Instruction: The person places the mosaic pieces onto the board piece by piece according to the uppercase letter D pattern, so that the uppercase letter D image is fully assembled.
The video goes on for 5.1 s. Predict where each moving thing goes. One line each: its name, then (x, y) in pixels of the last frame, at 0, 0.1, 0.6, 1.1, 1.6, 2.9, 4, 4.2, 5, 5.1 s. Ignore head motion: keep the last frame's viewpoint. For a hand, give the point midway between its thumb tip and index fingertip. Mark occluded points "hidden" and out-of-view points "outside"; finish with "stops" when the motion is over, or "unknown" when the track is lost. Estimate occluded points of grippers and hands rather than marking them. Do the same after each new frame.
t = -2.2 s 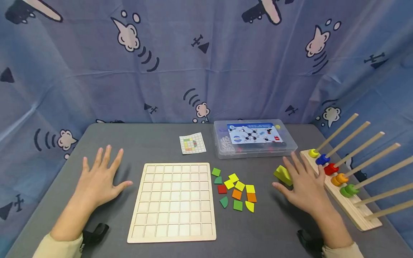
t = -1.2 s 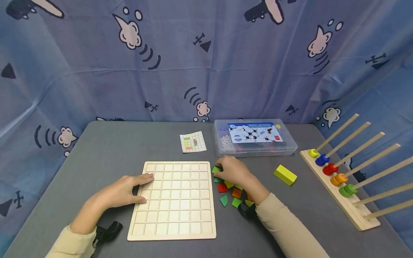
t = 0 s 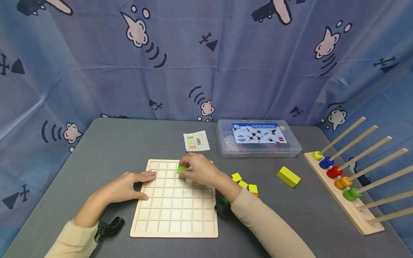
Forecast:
light green square tile: (181, 169) (174, 170) (161, 172) stops
light green square tile: (239, 203) (239, 203) (239, 203) (239, 203) (239, 203) (237, 202) (207, 183) (192, 176) (170, 173) (170, 173)
right hand: (186, 170) (179, 171) (167, 173) (168, 174) (196, 167) (244, 202) (214, 184) (199, 177) (177, 173) (177, 174)

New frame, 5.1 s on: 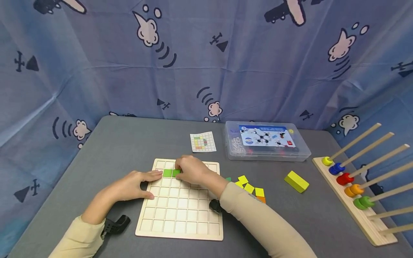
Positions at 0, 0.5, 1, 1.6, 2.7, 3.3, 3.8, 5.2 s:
yellow square tile: (259, 192) (259, 192) (259, 192) (259, 192) (259, 191) (252, 186) (217, 175) (186, 174)
right hand: (183, 174) (187, 172) (224, 169) (262, 184) (267, 192) (259, 186) (224, 176) (194, 175)

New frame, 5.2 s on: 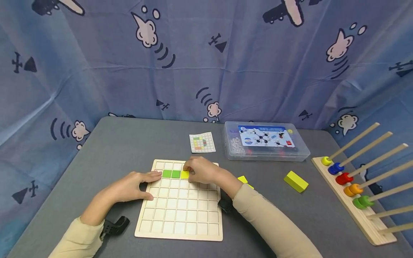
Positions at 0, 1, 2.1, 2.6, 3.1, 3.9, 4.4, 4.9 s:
dark green quarter-circle tile: (227, 182) (227, 182) (224, 179) (205, 183) (193, 183) stops
right hand: (193, 175) (231, 179) (229, 179) (211, 180) (199, 180) (199, 182) (218, 180) (237, 189)

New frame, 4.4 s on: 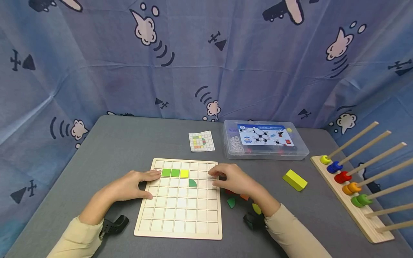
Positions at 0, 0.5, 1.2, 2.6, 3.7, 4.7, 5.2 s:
red square tile: (229, 191) (229, 191) (228, 188) (193, 192) stops
dark green quarter-circle tile: (231, 202) (231, 202) (231, 202) hidden (231, 203) (228, 201) (217, 200)
right hand: (217, 179) (236, 188) (234, 188) (199, 193) (237, 203) (233, 199) (222, 198)

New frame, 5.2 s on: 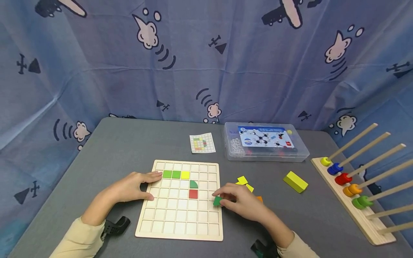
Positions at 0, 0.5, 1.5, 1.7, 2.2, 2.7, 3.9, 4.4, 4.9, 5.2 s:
dark green quarter-circle tile: (217, 201) (198, 202) (193, 204) stops
yellow quarter-circle tile: (258, 211) (258, 211) (258, 211) (258, 211) (258, 211) (258, 211) (260, 207) (243, 200) (216, 206) (197, 212)
right hand: (223, 199) (203, 203) (200, 201) (210, 199) (245, 196) (260, 211) (263, 205) (247, 201) (221, 207) (203, 214)

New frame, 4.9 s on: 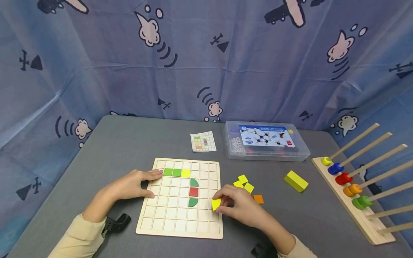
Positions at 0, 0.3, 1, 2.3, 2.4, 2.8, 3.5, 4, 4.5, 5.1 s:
yellow quarter-circle tile: (216, 204) (197, 210) (182, 212) stops
orange square tile: (259, 199) (259, 199) (259, 199) (259, 199) (259, 199) (259, 199) (259, 199) (248, 199) (214, 208) (177, 211)
right hand: (221, 206) (203, 212) (188, 211) (214, 197) (222, 195) (255, 194) (263, 199) (252, 200) (219, 209) (183, 213)

